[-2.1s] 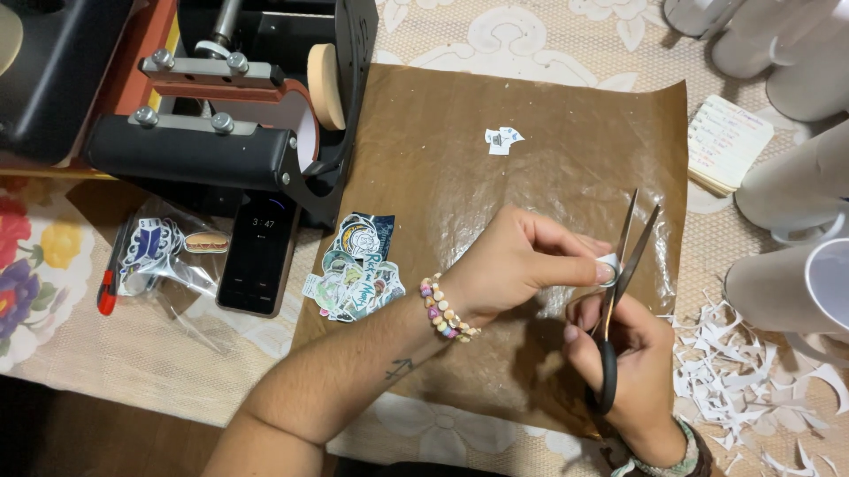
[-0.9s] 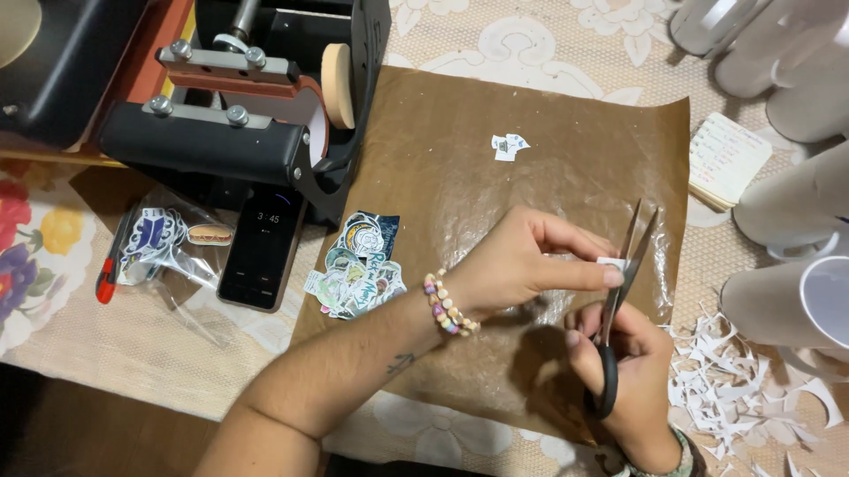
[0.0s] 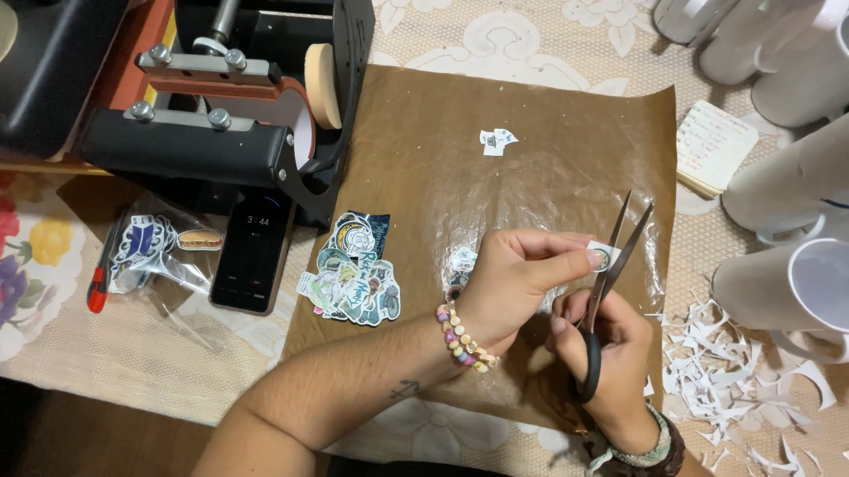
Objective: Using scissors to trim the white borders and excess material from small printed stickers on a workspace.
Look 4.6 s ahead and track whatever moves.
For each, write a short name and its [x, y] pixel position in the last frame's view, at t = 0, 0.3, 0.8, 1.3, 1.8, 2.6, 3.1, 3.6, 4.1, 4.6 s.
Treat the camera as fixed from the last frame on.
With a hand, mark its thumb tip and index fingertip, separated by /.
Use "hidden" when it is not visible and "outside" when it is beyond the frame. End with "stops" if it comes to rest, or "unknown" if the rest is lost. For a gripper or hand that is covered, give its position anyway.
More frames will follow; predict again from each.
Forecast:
black-handled scissors: [600, 291] [601, 290] [601, 292] [601, 291] [598, 293] [591, 299] [618, 285] [609, 293] stops
small round green sticker: [602, 257] [604, 261] [602, 262] [598, 260] [591, 262] [579, 273] [615, 259] [608, 269] [607, 269] [596, 270]
left hand: [600, 258]/[600, 263] [605, 259]/[591, 286] [600, 263]/[590, 279] [593, 267]/[596, 257] [589, 267]/[590, 255] [576, 282]/[576, 274] [607, 272]/[609, 258] [607, 271]/[601, 280] [601, 274]/[604, 264] [591, 275]/[595, 264]
right hand: [554, 314]/[573, 330] [558, 313]/[575, 327] [559, 316]/[578, 329] [561, 322]/[577, 333] [557, 327]/[575, 338] [557, 339]/[578, 348] [571, 316]/[590, 332] [565, 314]/[579, 327] [565, 316]/[583, 328] [560, 325]/[578, 335]

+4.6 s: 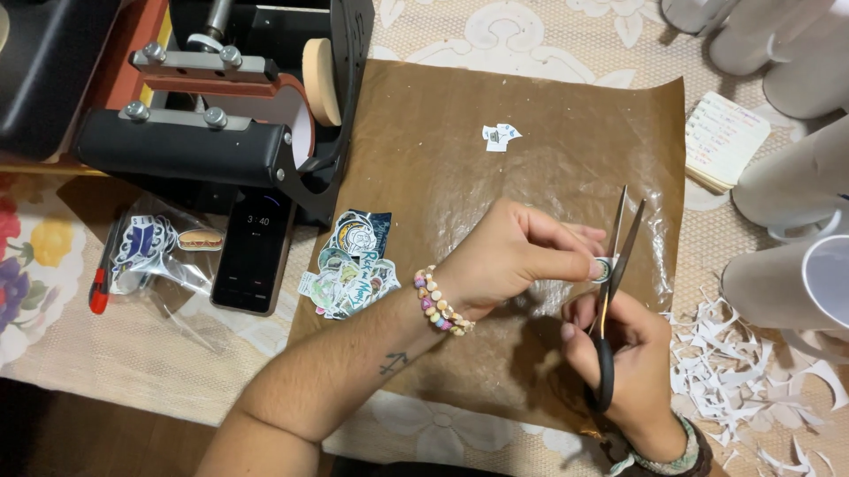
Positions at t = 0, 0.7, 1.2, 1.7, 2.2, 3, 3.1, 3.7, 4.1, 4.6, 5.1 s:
left hand: [595, 274]/[599, 262] [608, 273]/[606, 265] [613, 269]/[621, 265] [614, 280]/[589, 308] [613, 281]/[598, 294] [601, 279]/[601, 270] [608, 274]/[608, 265] [618, 276]/[605, 293] [609, 279]/[606, 284] [599, 277]/[602, 269] [590, 275]/[591, 270]

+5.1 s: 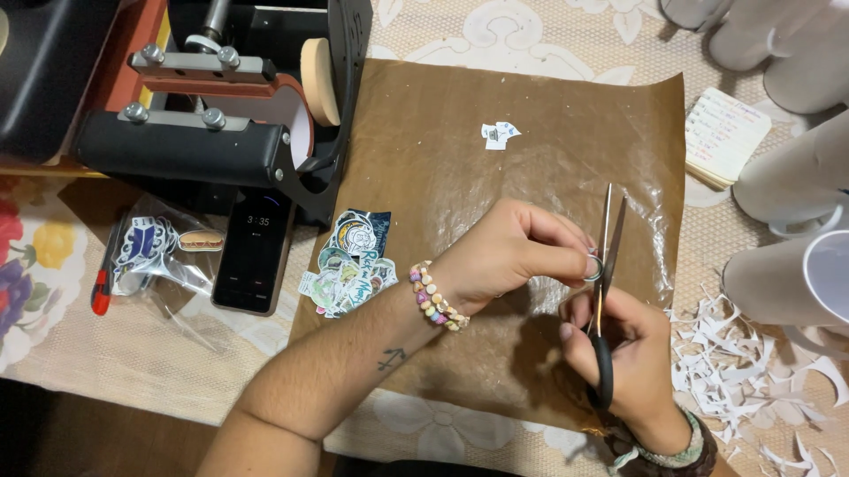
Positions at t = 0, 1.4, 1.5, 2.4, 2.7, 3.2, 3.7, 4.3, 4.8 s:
black-handled scissors: [601, 294] [596, 282] [611, 285] [682, 282] [673, 280] [664, 279] [684, 246] [696, 264] [631, 288]
small round green sticker: [593, 268] [507, 288] [489, 284] hidden hidden hidden hidden hidden hidden
small white sticker with grey design: [492, 134] [492, 134] [492, 134] [495, 136] [497, 130] [553, 186] [590, 259] [621, 244] [643, 266]
left hand: [589, 270]/[589, 266] [502, 298]/[500, 287] [487, 287]/[477, 284] [498, 147]/[490, 133] [499, 136]/[490, 121] [550, 178]/[552, 173] [574, 248]/[577, 240] [606, 242]/[606, 232] [626, 260]/[618, 291]
right hand: [562, 324]/[581, 334] [557, 304]/[578, 298] [584, 317]/[591, 315] [652, 310]/[678, 311] [640, 313]/[664, 307] [608, 304]/[628, 294] [602, 261]/[643, 275] [610, 282]/[646, 294] [570, 313]/[594, 325]

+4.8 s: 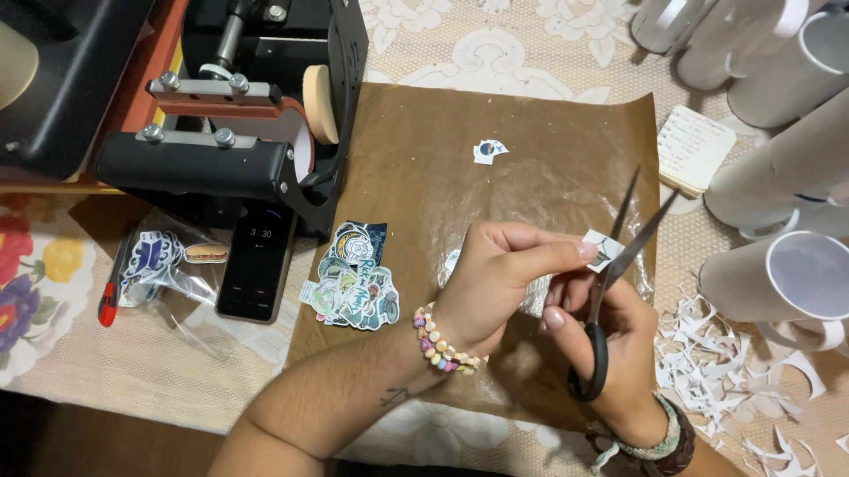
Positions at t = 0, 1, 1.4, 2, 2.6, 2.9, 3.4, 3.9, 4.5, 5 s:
black-handled scissors: [604, 281] [678, 249] [682, 243] [601, 294] [597, 291] [597, 290] [594, 293] [597, 287] stops
small white sticker with grey design: [601, 250] [586, 273] [589, 265] [594, 263] [588, 263] [590, 260] [592, 256] stops
left hand: [594, 252]/[588, 280] [592, 301]/[597, 285] [583, 275]/[580, 273] [593, 263]/[594, 277] [590, 264]/[592, 281] [589, 262]/[591, 275] [591, 263]/[588, 268] [589, 255]/[587, 276] stops
right hand: [550, 306]/[573, 317] [607, 271]/[641, 281] [610, 263]/[646, 275] [551, 325]/[578, 336] [547, 323]/[574, 335] [546, 319]/[572, 332] [542, 318]/[565, 332] [545, 311]/[569, 328] stops

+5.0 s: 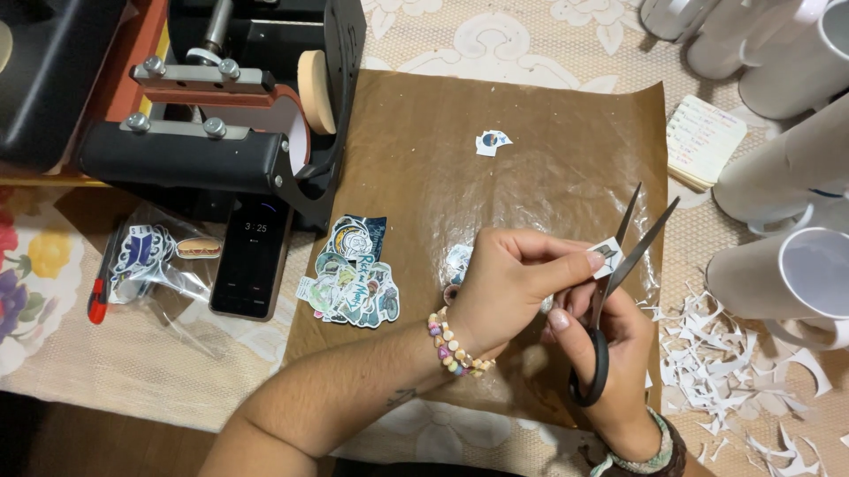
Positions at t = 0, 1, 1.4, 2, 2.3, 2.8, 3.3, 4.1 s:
black-handled scissors: [604, 286] [605, 288] [609, 293] [613, 298] [614, 302] [613, 311] [628, 305] [619, 305]
small white sticker with grey design: [606, 256] [602, 259] [605, 268] [605, 274] [604, 281] [600, 288] [617, 276] [614, 281]
left hand: [600, 259]/[601, 271] [594, 263]/[593, 257] [601, 271]/[587, 296] [597, 280]/[599, 274] [598, 284]/[598, 281] [592, 292]/[591, 290] [608, 276]/[605, 283] [609, 281]/[609, 295]
right hand: [555, 310]/[576, 327] [558, 315]/[580, 331] [562, 319]/[585, 331] [566, 330]/[590, 344] [567, 335]/[592, 346] [569, 350]/[600, 365] [574, 340]/[597, 353] [566, 333]/[589, 350]

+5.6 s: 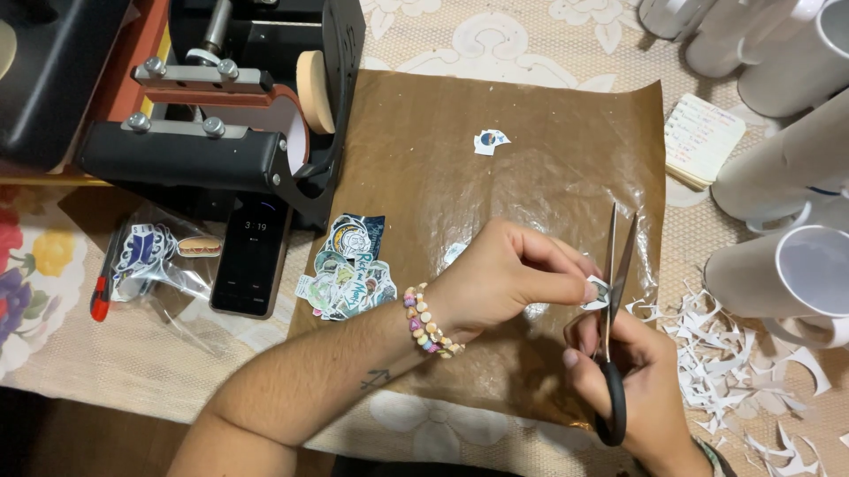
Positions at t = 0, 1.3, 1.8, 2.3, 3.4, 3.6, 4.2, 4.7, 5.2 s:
black-handled scissors: [610, 313] [625, 316] [610, 316] [606, 316] [603, 340] [605, 343] [605, 343] [611, 342] [671, 331]
small white sticker with grey design: [597, 293] [613, 285] [597, 291] [595, 290] [585, 310] [586, 313] [590, 317] [599, 317] [597, 274]
left hand: [590, 297]/[591, 288] [602, 295]/[607, 294] [603, 293]/[596, 320] [596, 296]/[594, 296] [582, 318]/[579, 308] [585, 324]/[579, 318] [590, 325]/[580, 320] [601, 323]/[593, 318] [599, 282]/[620, 260]
right hand: [566, 351]/[593, 363] [576, 354]/[598, 369] [563, 348]/[585, 360] [561, 348]/[585, 361] [573, 386]/[601, 395] [577, 390]/[608, 406] [573, 392]/[602, 399] [578, 386]/[605, 399] [679, 344]/[641, 337]

